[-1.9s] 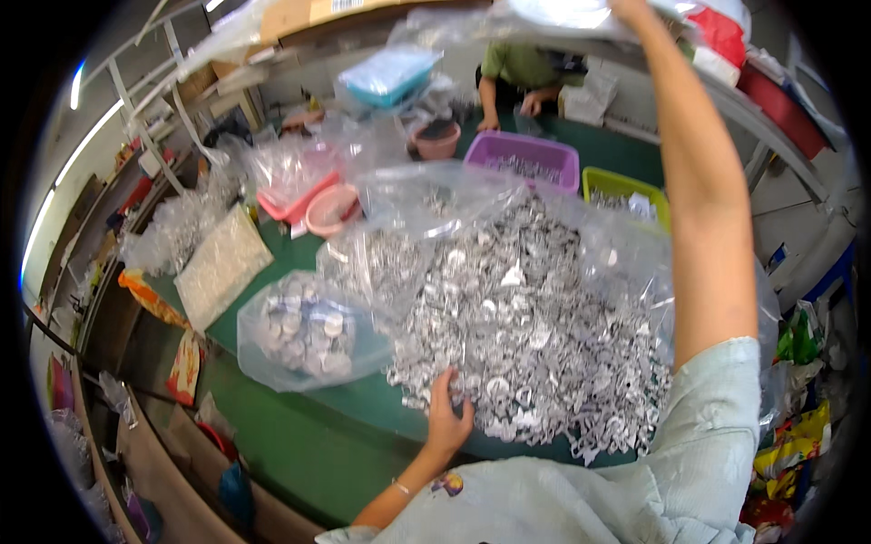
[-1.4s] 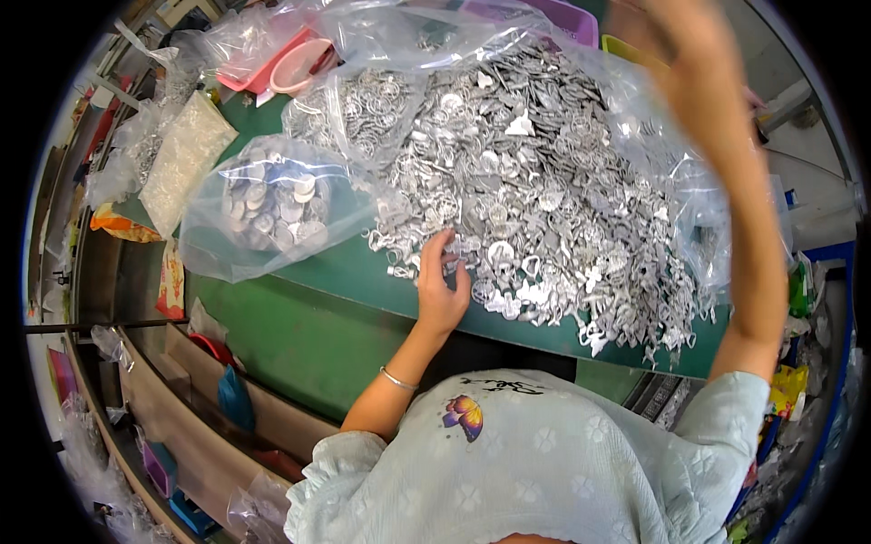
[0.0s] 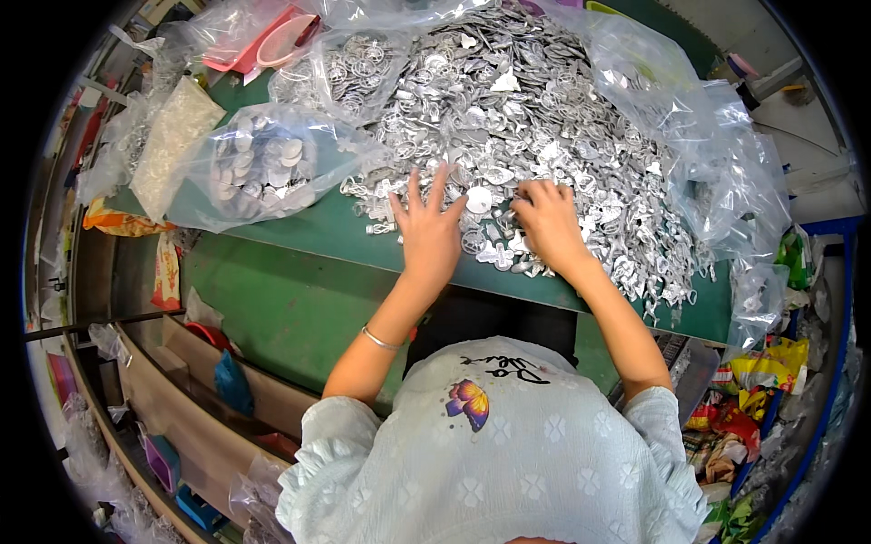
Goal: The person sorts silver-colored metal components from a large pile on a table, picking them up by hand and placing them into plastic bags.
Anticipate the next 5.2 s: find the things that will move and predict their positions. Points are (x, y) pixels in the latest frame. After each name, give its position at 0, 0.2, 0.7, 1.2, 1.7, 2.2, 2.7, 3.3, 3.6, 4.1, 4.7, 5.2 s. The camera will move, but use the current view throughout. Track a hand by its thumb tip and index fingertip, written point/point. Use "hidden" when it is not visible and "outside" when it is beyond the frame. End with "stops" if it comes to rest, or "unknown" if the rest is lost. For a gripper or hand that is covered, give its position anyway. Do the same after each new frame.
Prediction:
handful of silver metal parts: hidden hidden (478, 278) (478, 277) (487, 266) (491, 259) (489, 277) (486, 261) (498, 264) (497, 259) (495, 265) (476, 249)
left hand: (455, 217)/(468, 200) (471, 233)/(490, 228) (473, 253)/(491, 264) (469, 246)/(493, 244) (478, 236)/(504, 231) (479, 230)/(499, 221) (489, 253)/(499, 239) (488, 230)/(501, 224) (502, 240)/(508, 223) (486, 229)/(505, 214) (494, 245)/(505, 223) (473, 221)/(488, 208)
right hand: (526, 213)/(520, 203) (512, 238)/(515, 233) (522, 229)/(528, 228) (502, 241)/(511, 235) (515, 232)/(518, 218) (517, 218)/(522, 212) (519, 210)/(513, 200) (515, 220)/(516, 208) (525, 145)/(535, 138) (501, 153)/(507, 141) (535, 162)/(556, 144) (519, 233)/(526, 201)

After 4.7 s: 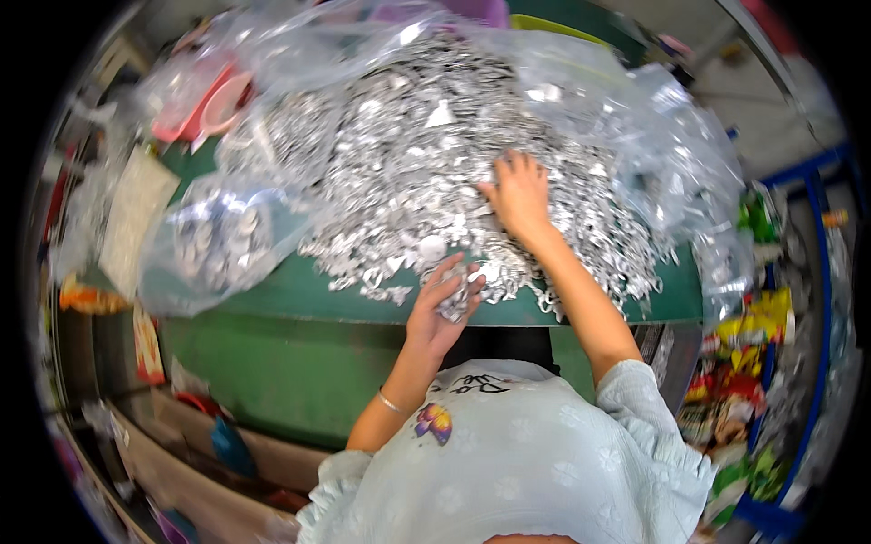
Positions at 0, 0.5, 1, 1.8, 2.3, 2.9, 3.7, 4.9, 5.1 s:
handful of silver metal parts: (455, 298) (434, 286) (497, 265) (524, 307) (509, 318) (559, 296) (565, 286) (563, 298) (567, 297)
left hand: (450, 280)/(457, 256) (426, 259)/(439, 244) (508, 241)/(519, 231) (546, 280)/(553, 287) (520, 289)/(525, 281) (570, 277)/(569, 257) (570, 257)/(572, 250) (561, 271)/(570, 270) (565, 269)/(573, 266)
right hand: (477, 189)/(494, 167) (472, 261)/(473, 230) outside (704, 472)/(713, 468) (631, 254)/(633, 246) (612, 242)/(617, 240) (603, 213)/(600, 203) (600, 244)/(608, 239) (602, 252)/(610, 249)

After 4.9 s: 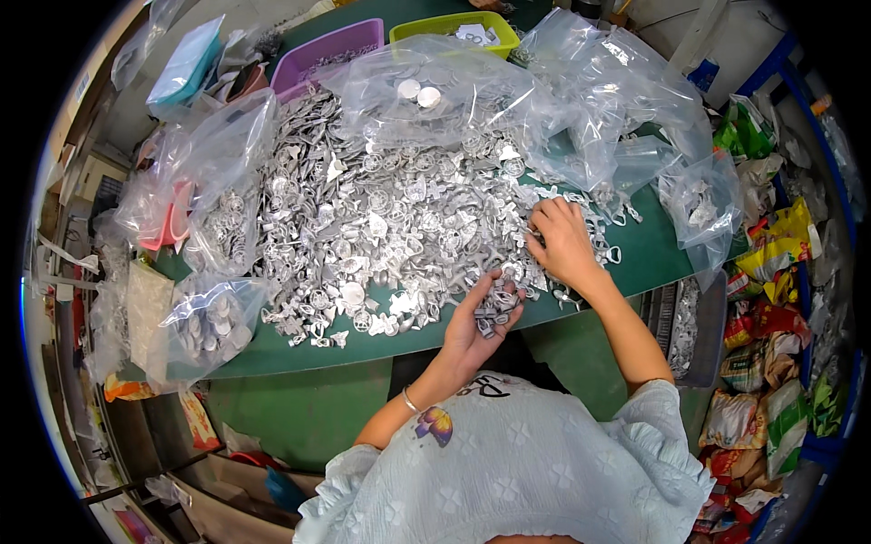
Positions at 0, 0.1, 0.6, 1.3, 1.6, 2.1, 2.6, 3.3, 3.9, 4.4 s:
handful of silver metal parts: (495, 306) (499, 304) (494, 300) (476, 289) (482, 288) (474, 277) (466, 271) (211, 156) hidden hidden
left hand: (484, 279)/(498, 274) (486, 277)/(500, 269) (480, 279)/(491, 264) (461, 268)/(472, 251) (459, 273)/(471, 250) (458, 258)/(466, 239) (443, 248)/(462, 236) (197, 152)/(205, 145) (268, 178)/(265, 162) (415, 290)/(417, 267)
right hand: (531, 234)/(537, 226) (531, 244)/(538, 238) (510, 250)/(513, 240) (491, 249)/(494, 235) (491, 218)/(493, 208) (492, 198)/(490, 187) (475, 244)/(472, 229) (494, 256)/(489, 254) (457, 220)/(457, 211) (405, 226)/(422, 209)

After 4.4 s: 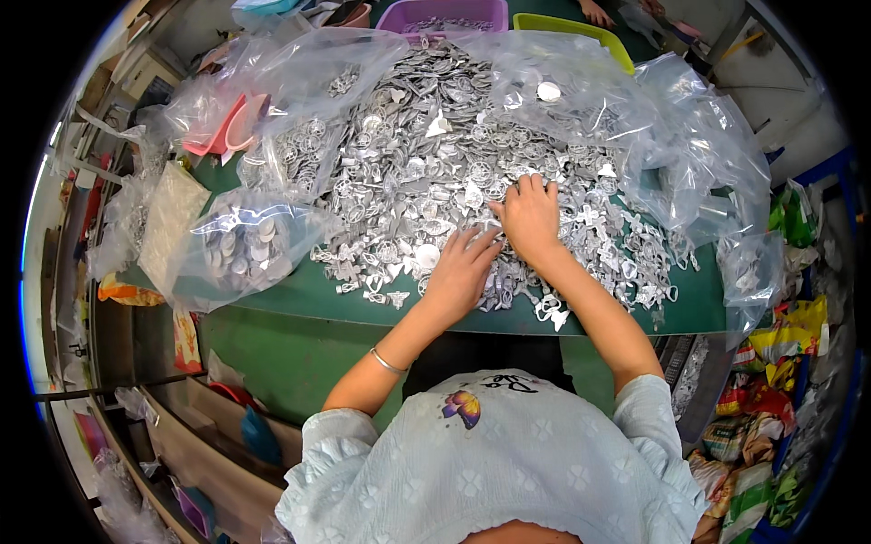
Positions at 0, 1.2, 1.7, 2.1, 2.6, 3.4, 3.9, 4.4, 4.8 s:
handful of silver metal parts: hidden (490, 328) (480, 327) (488, 333) (485, 340) (487, 355) (476, 362) (448, 361) (414, 354)
left hand: (487, 270)/(498, 249) (496, 306)/(510, 300) (476, 300)/(489, 290) (483, 304)/(498, 284) (486, 316)/(502, 300) (484, 316)/(506, 325) (482, 331)/(498, 331) (442, 325)/(456, 335) (400, 330)/(405, 316)
right hand: (493, 205)/(513, 194) (508, 212)/(509, 206) (503, 286)/(496, 276) (523, 246)/(525, 240) (501, 247)/(504, 242) (516, 283)/(515, 264) (520, 269)/(519, 255) (448, 299)/(438, 275) (395, 300)/(395, 288)

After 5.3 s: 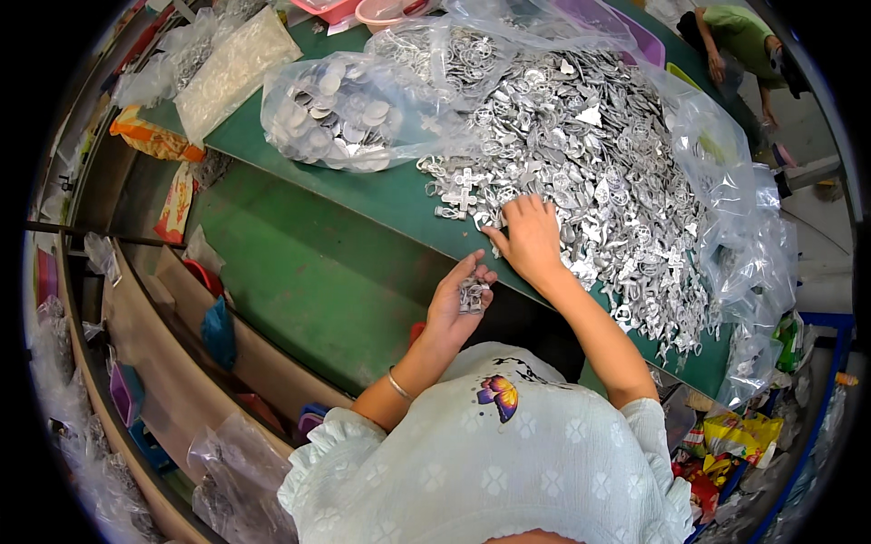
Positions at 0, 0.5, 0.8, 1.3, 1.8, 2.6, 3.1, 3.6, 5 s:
handful of silver metal parts: (472, 294) (482, 279) (478, 282) (474, 278) (455, 284) (449, 254) (442, 248) (445, 262) (467, 267)
left hand: (463, 261)/(479, 255) (474, 248)/(490, 238) (471, 248)/(487, 236) (471, 250)/(483, 242) (449, 261)/(449, 236) (443, 231)/(452, 223) (432, 222)/(441, 215) (432, 232)/(440, 222) (470, 245)/(464, 225)
right hand: (493, 229)/(507, 224) (497, 212)/(507, 207) (494, 199)/(503, 198) (491, 215)/(490, 205) (477, 214)/(477, 207) (465, 165)/(466, 155) (460, 209)/(459, 195) (451, 227)/(455, 220) (497, 170)/(495, 147)

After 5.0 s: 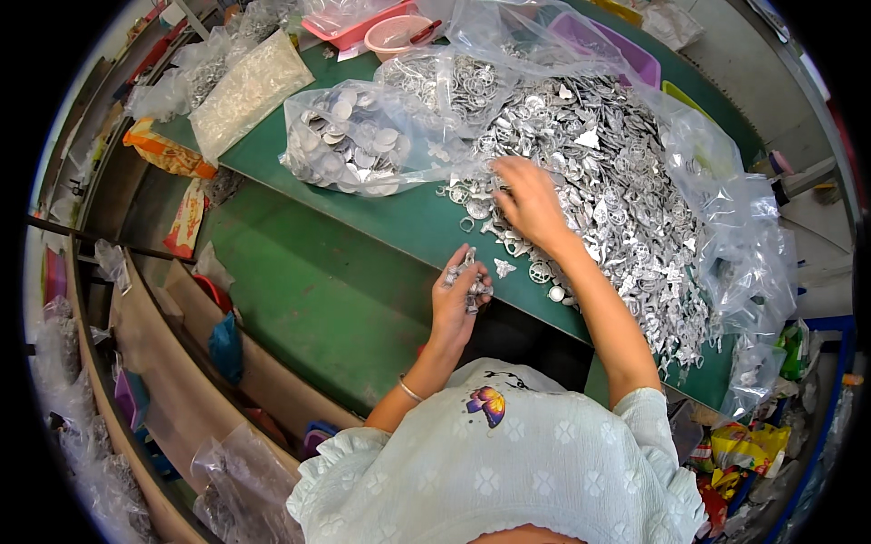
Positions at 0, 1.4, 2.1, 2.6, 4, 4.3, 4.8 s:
handful of silver metal parts: (472, 287) (494, 287) (514, 282) (502, 286) (492, 276) (503, 273) (499, 285)
left hand: (475, 266)/(470, 247) (498, 277)/(491, 251) (506, 260)/(510, 239) (494, 263)/(503, 249) (481, 268)/(492, 235) (482, 249)/(503, 239) (494, 267)/(509, 252)
right hand: (500, 193)/(498, 171) (567, 213)/(580, 211) (520, 207)/(523, 181) (521, 205)/(527, 201) (553, 207)/(552, 198) (529, 242)/(530, 236) (549, 197)/(554, 188)

